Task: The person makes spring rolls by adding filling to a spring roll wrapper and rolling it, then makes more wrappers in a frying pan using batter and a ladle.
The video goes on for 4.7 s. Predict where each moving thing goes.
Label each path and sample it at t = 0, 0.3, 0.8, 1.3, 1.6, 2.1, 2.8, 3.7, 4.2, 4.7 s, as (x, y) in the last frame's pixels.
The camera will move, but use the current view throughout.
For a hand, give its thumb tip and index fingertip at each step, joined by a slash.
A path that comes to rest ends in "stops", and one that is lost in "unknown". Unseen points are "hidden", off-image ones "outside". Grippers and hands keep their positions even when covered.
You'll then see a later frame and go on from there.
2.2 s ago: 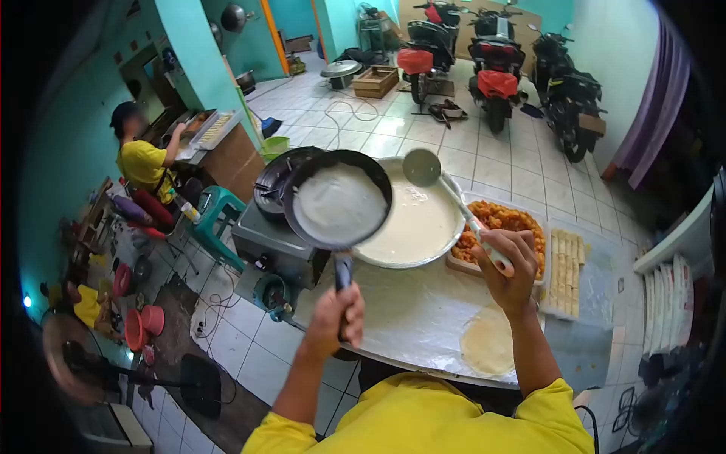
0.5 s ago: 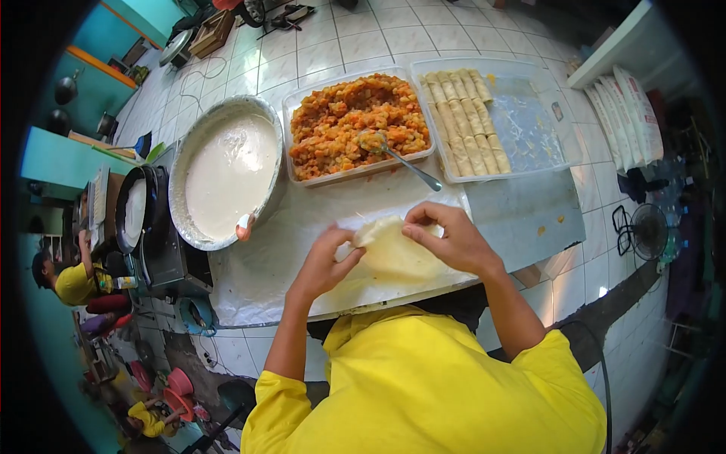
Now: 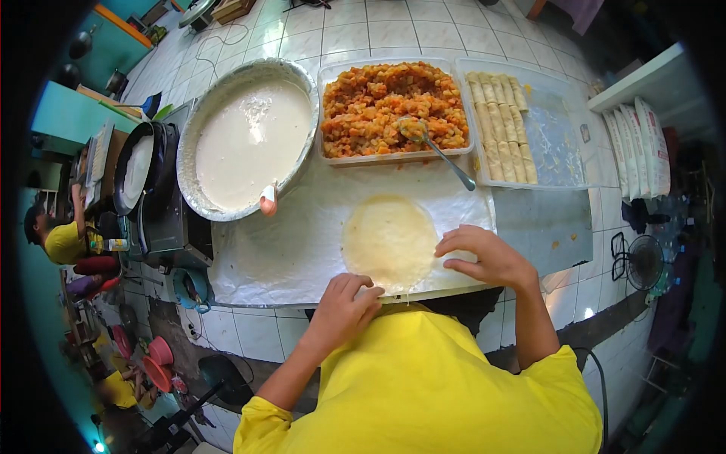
metal spoon: (439, 153) (434, 145) (410, 127) (402, 114) (416, 136) (407, 247) (408, 122) (425, 136) (440, 195) (417, 239)
left hand: (378, 304)/(378, 292) (399, 308)/(401, 294) (387, 297)/(386, 284) (365, 295)/(362, 284) (364, 289)/(360, 278) (325, 273)/(321, 265) (352, 272)/(347, 260) (369, 201)/(378, 196) (360, 211)/(365, 207) (357, 222)/(372, 211)
right hand: (447, 267)/(440, 254) (446, 174)/(451, 147) (437, 133)/(427, 125) (424, 120)/(416, 115) (437, 134)/(428, 130) (436, 262)/(418, 249) (433, 136)/(422, 124) (450, 136)/(440, 133) (470, 199)/(458, 194) (447, 253)/(438, 243)

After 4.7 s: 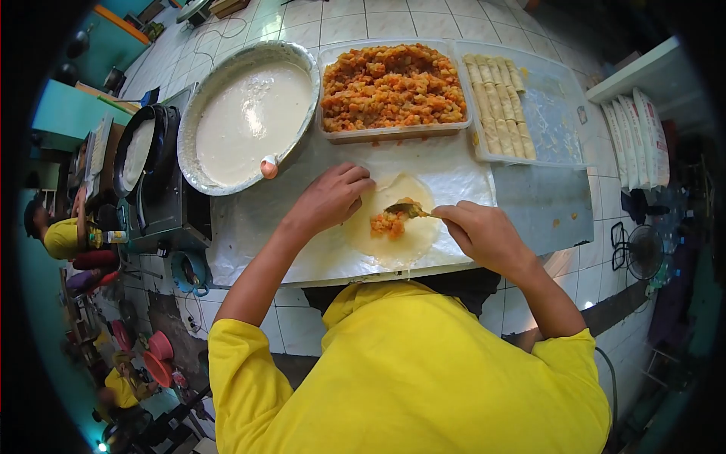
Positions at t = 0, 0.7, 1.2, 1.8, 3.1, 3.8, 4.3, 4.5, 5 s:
metal spoon: (417, 212) (414, 219) (409, 216) (419, 183) (428, 121) stops
left hand: (357, 196)/(371, 185) (376, 243)/(381, 230) (378, 245)/(384, 225) (377, 245)/(384, 225) (382, 242)/(382, 213) (378, 239)/(381, 222) (381, 239)/(380, 215) (385, 239)/(387, 216) (368, 244)/(364, 205)
right hand: (448, 224)/(438, 214) (443, 236)/(432, 221) (437, 233)/(428, 221) (446, 207)/(438, 193) (398, 239)/(397, 210) (405, 235)/(403, 223) (402, 238)/(399, 214) (398, 242)/(393, 216) (389, 191)/(387, 150)

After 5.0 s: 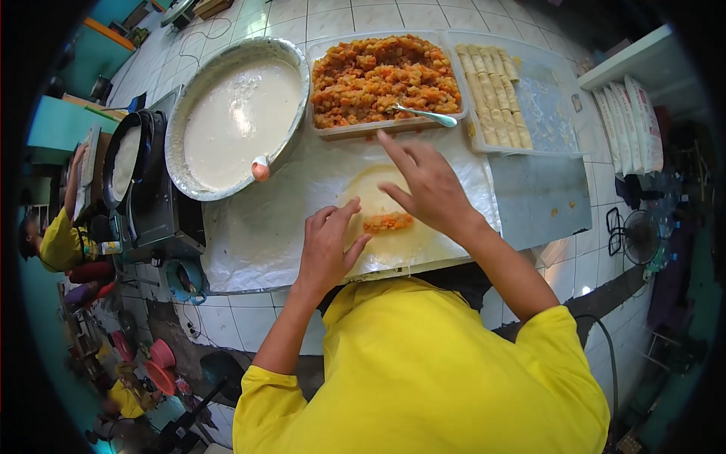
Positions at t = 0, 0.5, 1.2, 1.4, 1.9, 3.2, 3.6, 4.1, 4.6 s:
left hand: (366, 242)/(360, 203) (355, 272)/(351, 257) (324, 234)/(323, 224) (357, 237)/(355, 223) (368, 239)/(366, 221) (391, 207)/(403, 197) (418, 209)/(436, 200) (387, 213)/(399, 199) (372, 203)/(368, 190)
right hand: (385, 187)/(382, 144) (350, 219)/(339, 218) (365, 220)/(355, 220) (381, 217)/(372, 214) (361, 188)/(363, 178) (416, 240)/(426, 220) (430, 233)/(441, 213) (399, 245)/(401, 236) (410, 176)/(416, 171)

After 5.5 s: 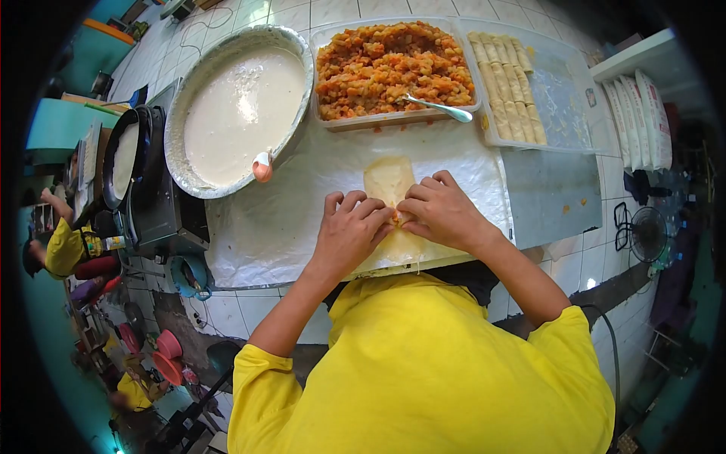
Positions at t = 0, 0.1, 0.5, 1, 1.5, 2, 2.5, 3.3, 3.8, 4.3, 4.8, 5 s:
spring roll wrapper: (394, 210) (394, 210) (395, 210) (392, 195) (390, 195) (391, 192) (392, 192) (390, 188) (390, 182) (394, 177) (390, 173) (390, 172)
left hand: (390, 229)/(390, 211) (392, 229)/(391, 212) (373, 258)/(376, 242) (372, 214)/(366, 210) (367, 207)/(361, 201) (388, 231)/(388, 205) (387, 228)/(388, 208) (383, 215)/(384, 193) (377, 209)/(373, 185) (375, 195)/(370, 181) (372, 193)/(367, 171) (370, 189)/(366, 168)
right hand: (408, 226)/(406, 212) (406, 226)/(402, 210) (437, 246)/(424, 227) (417, 202)/(418, 195) (403, 229)/(400, 210) (404, 225)/(403, 207) (408, 224)/(405, 209) (408, 215)/(401, 191) (414, 196)/(410, 173) (414, 188)/(415, 173) (412, 187)/(411, 160) (412, 190)/(412, 158)

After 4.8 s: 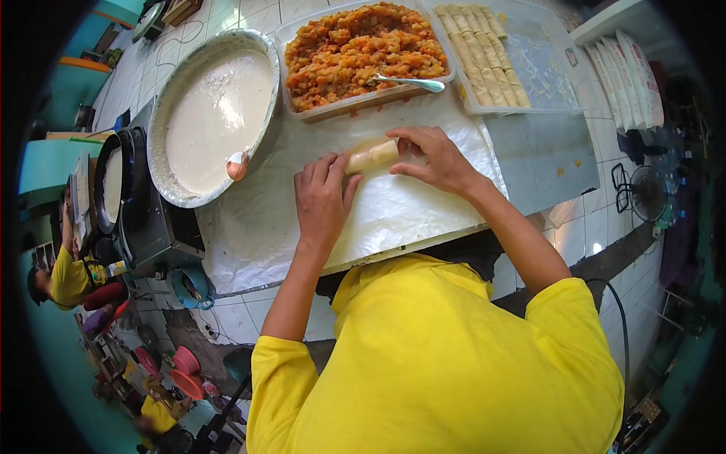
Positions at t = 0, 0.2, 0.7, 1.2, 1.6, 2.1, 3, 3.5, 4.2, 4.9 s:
spring roll wrapper: (371, 155) (371, 154) (374, 153) (368, 155) (368, 159) (370, 149) (359, 205) (357, 201) (427, 182) (516, 55)
left hand: (356, 178)/(348, 157) (353, 174)/(346, 154) (369, 170)/(362, 142) (351, 175)/(345, 149) (348, 180)/(340, 153) (359, 169)/(356, 146) (339, 205)/(336, 191) (322, 210)/(317, 200) (396, 182)/(395, 166) (342, 215)/(339, 204)
right hand: (395, 167)/(390, 139) (396, 170)/(392, 138) (386, 165)/(381, 145) (385, 172)/(378, 137) (394, 169)/(387, 141) (380, 162)/(375, 131) (367, 207)/(367, 179) (357, 211)/(359, 190) (416, 187)/(409, 172) (503, 52)/(512, 53)

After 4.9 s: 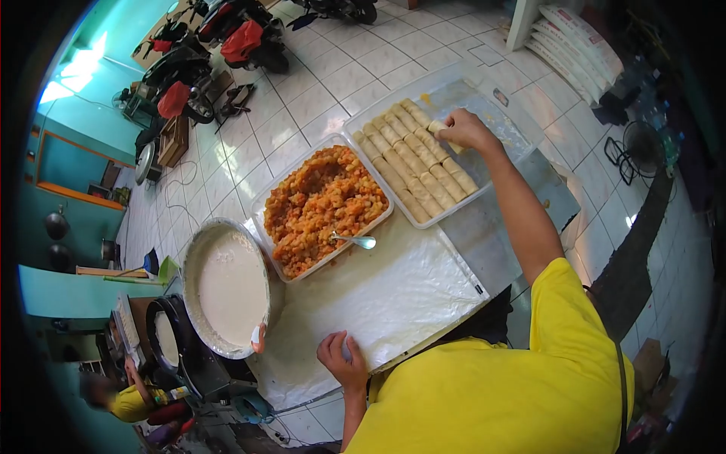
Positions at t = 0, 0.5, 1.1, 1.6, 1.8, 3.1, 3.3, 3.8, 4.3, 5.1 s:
black frying pan: (166, 338) (166, 338) (166, 338) (166, 338) (166, 338) (185, 374) (179, 369) (194, 388) (151, 342) (201, 303)
ladle with orange-tipped handle: (258, 337) (258, 337) (258, 337) (258, 337) (258, 337) (258, 337) (258, 337) (245, 325) (205, 309) (172, 330)
spring roll wrapper: (166, 338) (166, 338) (166, 338) (166, 338) (166, 338) (403, 257) (403, 302) stops
right hand: (435, 139)/(445, 132) (431, 137)/(438, 129) (458, 161)/(450, 131) (458, 150)/(449, 128) (465, 142)/(457, 112) (408, 354)/(382, 310) (356, 374)/(327, 336) (262, 343)/(256, 336) (214, 318)/(210, 305) (189, 343)/(177, 333)

